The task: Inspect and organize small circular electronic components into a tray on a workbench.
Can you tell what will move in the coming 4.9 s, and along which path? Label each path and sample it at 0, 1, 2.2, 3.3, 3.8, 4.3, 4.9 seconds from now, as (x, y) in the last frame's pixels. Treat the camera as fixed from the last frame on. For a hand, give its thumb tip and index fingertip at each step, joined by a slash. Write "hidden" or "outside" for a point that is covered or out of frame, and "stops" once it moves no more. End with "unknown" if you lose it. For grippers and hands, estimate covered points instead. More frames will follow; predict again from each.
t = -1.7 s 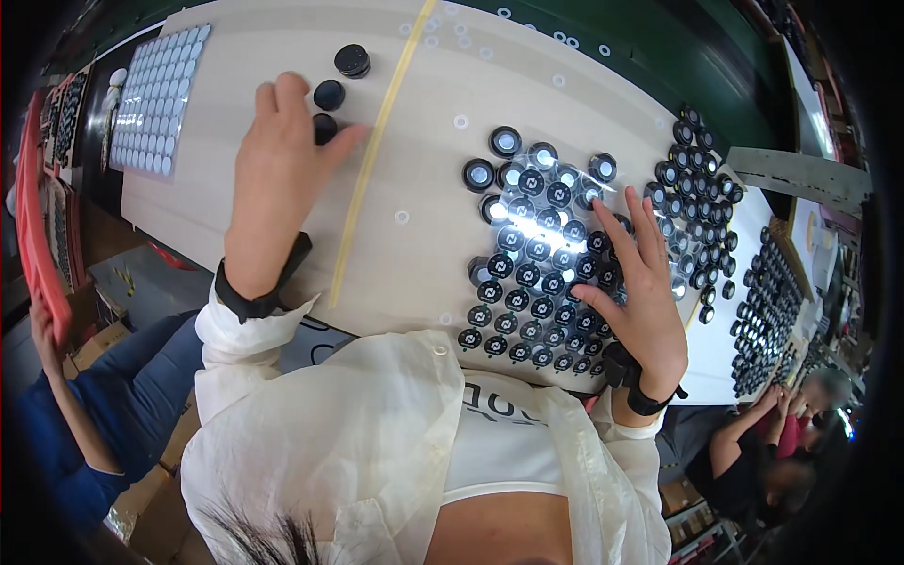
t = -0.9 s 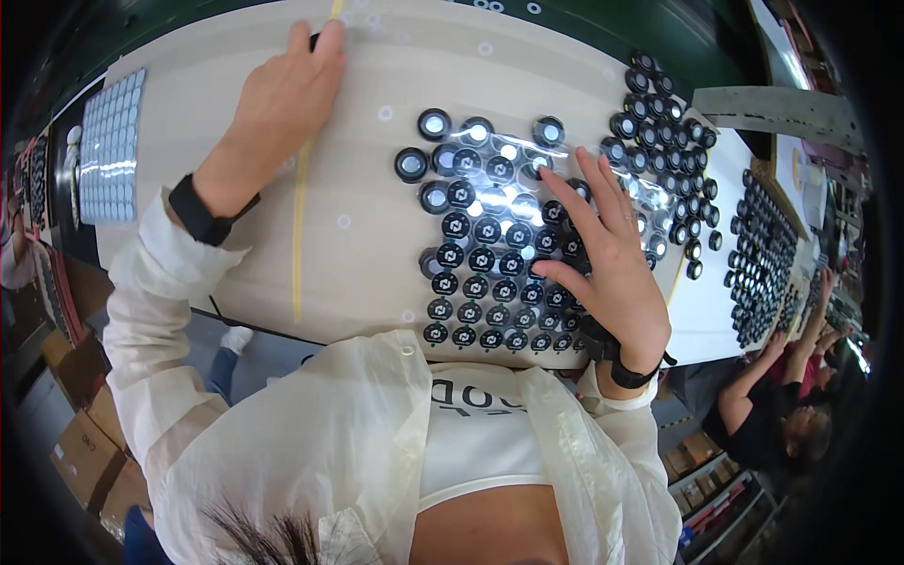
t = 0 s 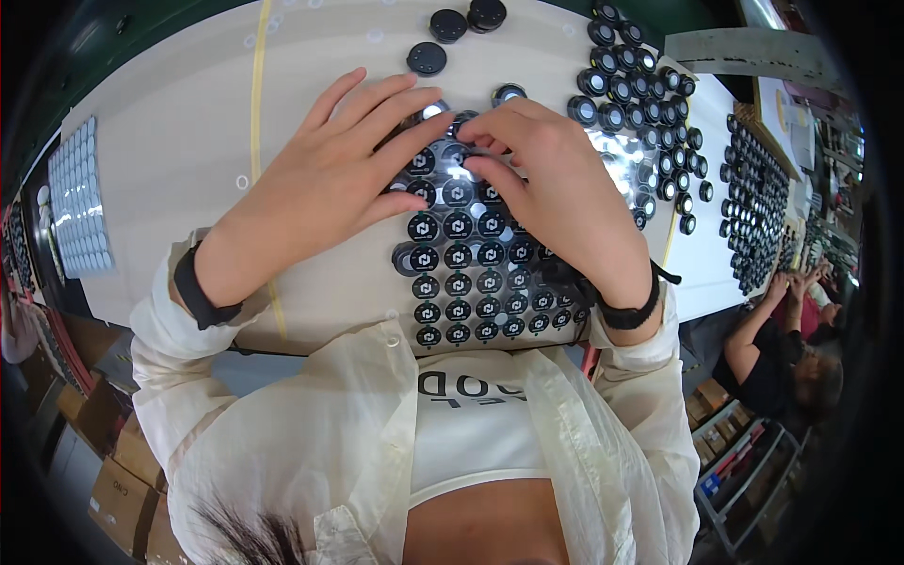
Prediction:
black round cap: (427, 58) (429, 57) (515, 127) (508, 124) hidden hidden hidden
black round cap: (448, 25) (448, 25) (448, 25) (448, 25) (448, 25) (439, 32) (370, 105)
round black logo sticker: hidden (525, 186) (531, 132) (513, 125) hidden hidden hidden
left hand: (403, 196)/(447, 121) (435, 72)/(444, 5) (492, 164)/(520, 93) (496, 158)/(521, 94) outside (438, 53)/outside (347, 139)/(412, 105)
right hand: (483, 162)/(475, 134) (538, 198)/(547, 183) (549, 144)/(555, 118) (529, 141)/(536, 125) (536, 137)/(542, 99) (467, 169)/(462, 136) (438, 139)/(440, 122)

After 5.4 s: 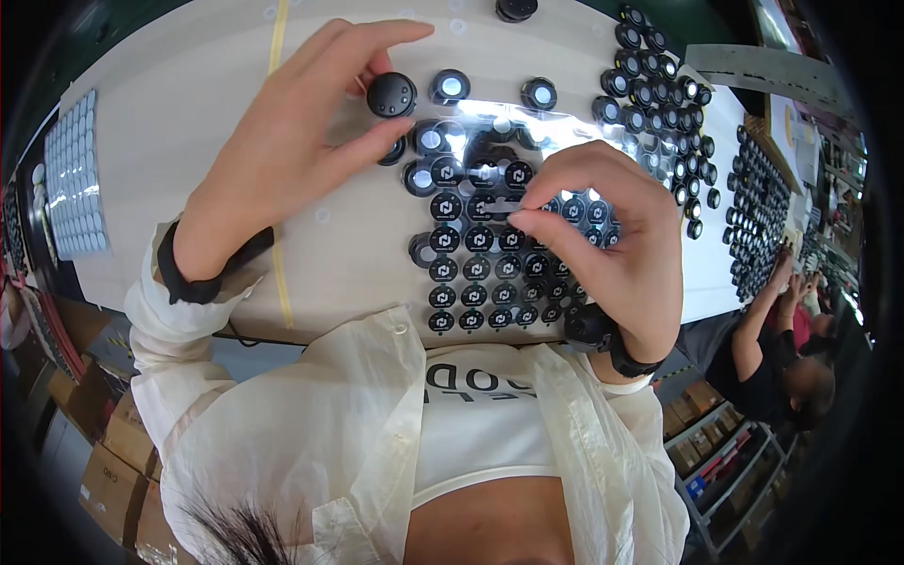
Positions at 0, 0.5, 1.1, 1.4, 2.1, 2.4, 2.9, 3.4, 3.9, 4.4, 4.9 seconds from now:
black round cap: (391, 95) (507, 121) (528, 123) (531, 126) (519, 114) hidden hidden hidden hidden hidden hidden
black round cap: (517, 6) (517, 6) (517, 6) (517, 6) (517, 6) (517, 6) (506, 16) (430, 59) (378, 131) (457, 131) (487, 125)
round black logo sticker: (501, 208) (549, 145) (545, 126) (536, 128) (520, 114) hidden hidden hidden hidden hidden hidden
round black logo sticker: (445, 172) (445, 172) (445, 172) (445, 172) (445, 172) (445, 172) (445, 172) (448, 171) (444, 185) (535, 165) (550, 140)
left hand: (374, 120)/(429, 70) (488, 163)/(514, 95) (498, 158)/(525, 88) (499, 162)/(522, 90) (491, 128)/(507, 73) outside (491, 21)/(511, 1) (409, 96)/(482, 90) (355, 156)/(434, 122) (456, 181)/(497, 108) (476, 171)/(523, 93)
right hand: (524, 216)/(537, 202) (541, 162)/(557, 137) (546, 151)/(557, 112) (543, 151)/(552, 114) (520, 140)/(526, 111) (528, 136)/(530, 101) (483, 169)/(482, 133) (459, 169)/(461, 148) (467, 186)/(469, 172) (523, 187)/(536, 164) (549, 155)/(564, 120)

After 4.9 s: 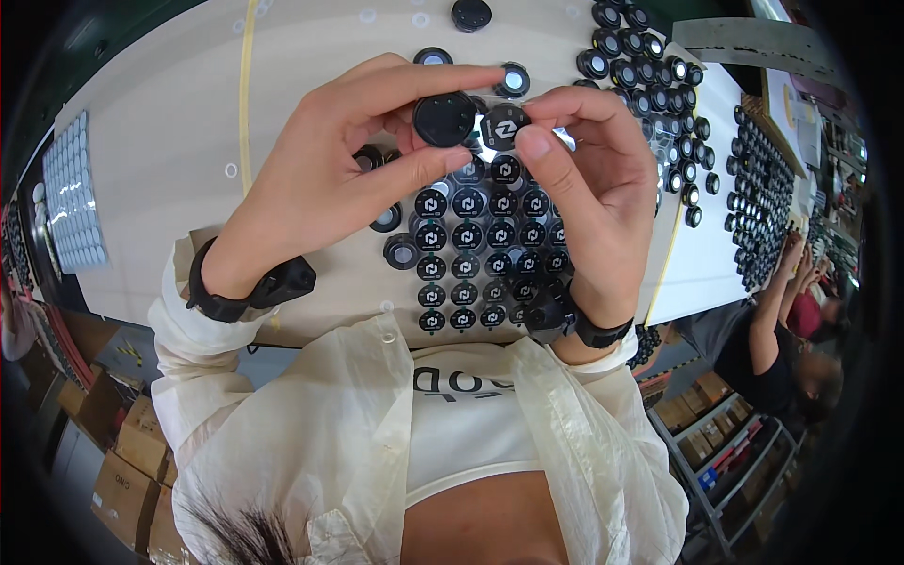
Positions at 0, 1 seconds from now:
black round cap: (444, 119) (469, 122)
round black logo sticker: (504, 127) (477, 122)
left hand: (440, 167)/(483, 81) (446, 157)/(463, 81)
right hand: (513, 145)/(528, 106) (494, 142)/(500, 110)

